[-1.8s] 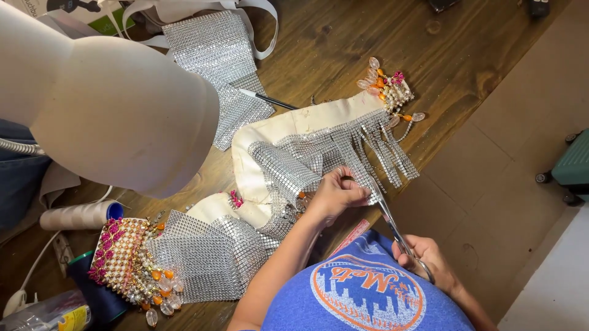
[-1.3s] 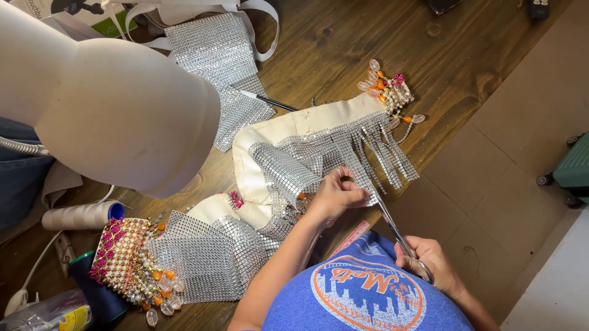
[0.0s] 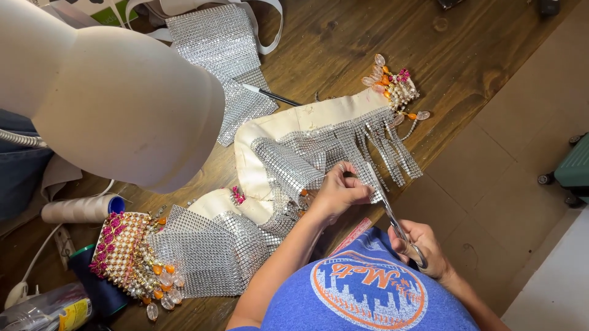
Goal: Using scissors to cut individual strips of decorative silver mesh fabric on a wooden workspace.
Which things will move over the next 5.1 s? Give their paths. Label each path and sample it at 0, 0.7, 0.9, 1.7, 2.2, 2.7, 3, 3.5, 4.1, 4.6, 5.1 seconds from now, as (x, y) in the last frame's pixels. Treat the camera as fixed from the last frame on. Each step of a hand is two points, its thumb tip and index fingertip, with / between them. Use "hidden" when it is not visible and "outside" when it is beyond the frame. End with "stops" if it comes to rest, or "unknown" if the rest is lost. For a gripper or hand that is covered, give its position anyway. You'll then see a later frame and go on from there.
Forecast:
metal scissors: (393, 219) (392, 218) (392, 217) (381, 201) (380, 200) (379, 200) (378, 190) (376, 191) (374, 186) (373, 182) (368, 174)
left hand: (370, 189)/(353, 174) (363, 170)/(356, 173) (361, 171)/(354, 181) (361, 176)/(356, 183) (362, 174)/(352, 183) (362, 176)/(353, 183) (362, 180)/(360, 185) (364, 178)/(354, 185) (363, 179)/(352, 186) (362, 179)/(350, 185) (360, 182)/(356, 187)
right hand: (392, 242)/(394, 247) (387, 244)/(394, 249) (388, 247)/(395, 247) (379, 220)/(379, 224) (377, 219)/(378, 221) (378, 221)/(377, 224) (374, 203)/(370, 210) (369, 209)/(370, 212) (368, 203)/(369, 208) (369, 198)/(367, 203) (357, 186)/(365, 198)

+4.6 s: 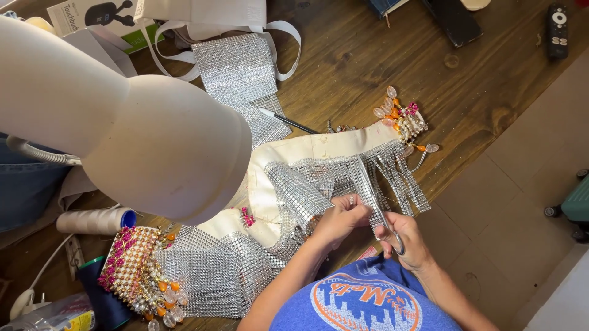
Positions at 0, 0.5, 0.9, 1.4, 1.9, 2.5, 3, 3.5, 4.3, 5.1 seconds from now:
metal scissors: (381, 211) (377, 205) (386, 214) (399, 253) (399, 253) (399, 254) (398, 252) (395, 249) (390, 238) (385, 233)
left hand: (371, 209)/(359, 214) (368, 211)/(364, 215) (373, 209)/(363, 216) (375, 219)/(366, 207) (375, 217)/(362, 200) (375, 220)/(363, 202) (376, 221)/(363, 203) (375, 221)/(361, 203) (375, 224)/(362, 206) (368, 200)/(363, 210)
right hand: (377, 228)/(374, 232) (366, 216)/(373, 228) (388, 236)/(390, 242) (408, 288)/(399, 285) (403, 286)/(401, 286) (392, 282)/(401, 289) (403, 283)/(396, 283) (388, 275)/(397, 282) (386, 258)/(386, 261) (380, 258)/(384, 260)

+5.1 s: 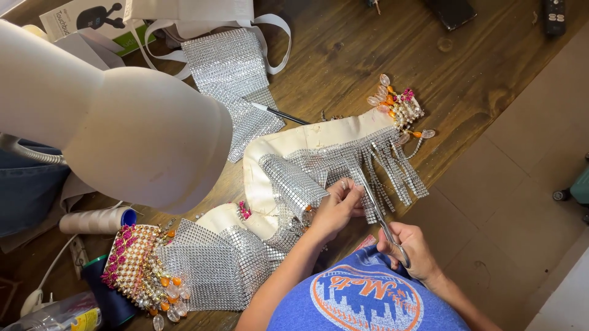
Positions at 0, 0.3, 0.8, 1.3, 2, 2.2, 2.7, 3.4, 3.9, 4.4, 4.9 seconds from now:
metal scissors: (381, 219) (375, 206) (371, 201) (368, 198) (396, 231) (396, 237) stops
left hand: (362, 186)/(358, 196) (361, 187)/(359, 198) (361, 186)/(354, 198) (362, 186)/(355, 197) (365, 198)/(360, 189) (365, 203)/(358, 186) (369, 206)/(359, 186) stops
right hand: (377, 244)/(381, 246) (367, 223)/(369, 225) (365, 221)/(367, 226) (362, 218)/(366, 221) (409, 270)/(403, 268) (408, 277)/(403, 276) (412, 286)/(405, 283) (401, 275)/(400, 275) (406, 277)/(402, 274) (406, 278)/(401, 275) (398, 273)/(404, 276)

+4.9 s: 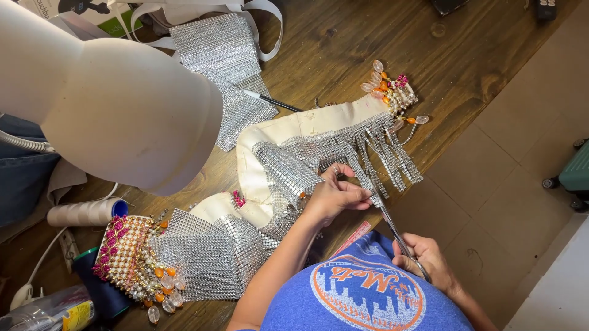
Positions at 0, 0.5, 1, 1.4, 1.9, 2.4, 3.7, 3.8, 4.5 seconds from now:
metal scissors: (392, 227) (391, 225) (384, 219) (381, 215) (379, 214) (370, 200) (364, 185) (364, 185) (395, 225)
left hand: (364, 194)/(352, 178) (364, 193)/(351, 179) (365, 198)/(351, 182) (365, 198)/(352, 182) (354, 170)/(352, 180) (353, 172)/(351, 181) (357, 178)/(353, 185) (357, 178)/(353, 186) (363, 183)/(363, 193)
right hand: (393, 258)/(399, 261) (390, 261)/(401, 264) (385, 246)/(382, 242) (377, 239)/(384, 243) (372, 243)/(387, 246) (367, 218)/(367, 222) (360, 205)/(365, 212) (359, 205)/(367, 213) (417, 263)/(402, 261)

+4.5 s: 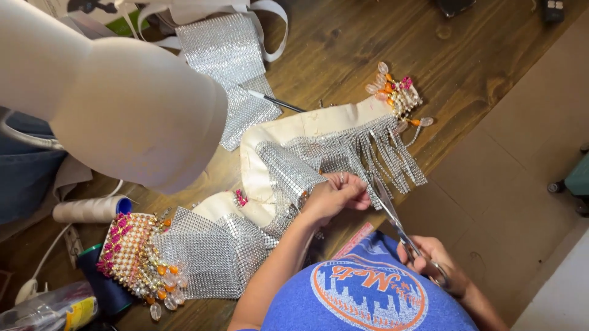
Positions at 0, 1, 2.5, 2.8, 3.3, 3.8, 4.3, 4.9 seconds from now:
metal scissors: (398, 226) (393, 226) (391, 226) (390, 227) (382, 222) (378, 215) (374, 210) (367, 195)
left hand: (365, 184)/(366, 194) (366, 183)/(365, 190) (365, 193)/(366, 199) (367, 197)/(365, 202) (365, 198)/(364, 205) (367, 199)/(366, 204) (365, 198)/(363, 205) (365, 201)/(360, 206)
right hand: (419, 264)/(403, 263) (395, 263)/(400, 266) (389, 264)/(407, 267) (387, 263)/(400, 261) (374, 245)/(385, 249) (376, 238)/(377, 239) (368, 233)/(375, 237) (369, 217)/(362, 219)

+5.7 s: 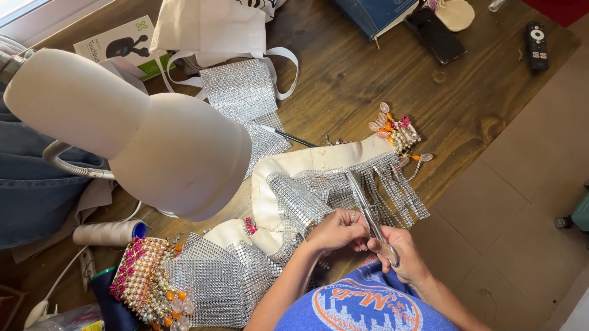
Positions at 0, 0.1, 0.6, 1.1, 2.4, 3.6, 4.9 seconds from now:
metal scissors: (371, 221) (371, 221) (380, 227) (388, 202) (377, 178) (373, 248) (370, 242)
cream beaded garment with silver mesh fringe: (294, 204) (294, 204) (296, 204) (299, 204) (282, 218) (294, 211) (291, 210)
left hand: (367, 231)/(363, 236) (368, 231)/(363, 236) (367, 231)/(355, 234) (359, 221)/(340, 215) (322, 234)/(309, 196) (352, 213)/(353, 222) (351, 213)/(360, 217)
right hand: (371, 242)/(370, 249) (369, 243)/(362, 245) (379, 249)/(377, 257) (371, 225)/(394, 211) (354, 210)/(368, 197) (369, 274)/(368, 278) (362, 265)/(366, 272)

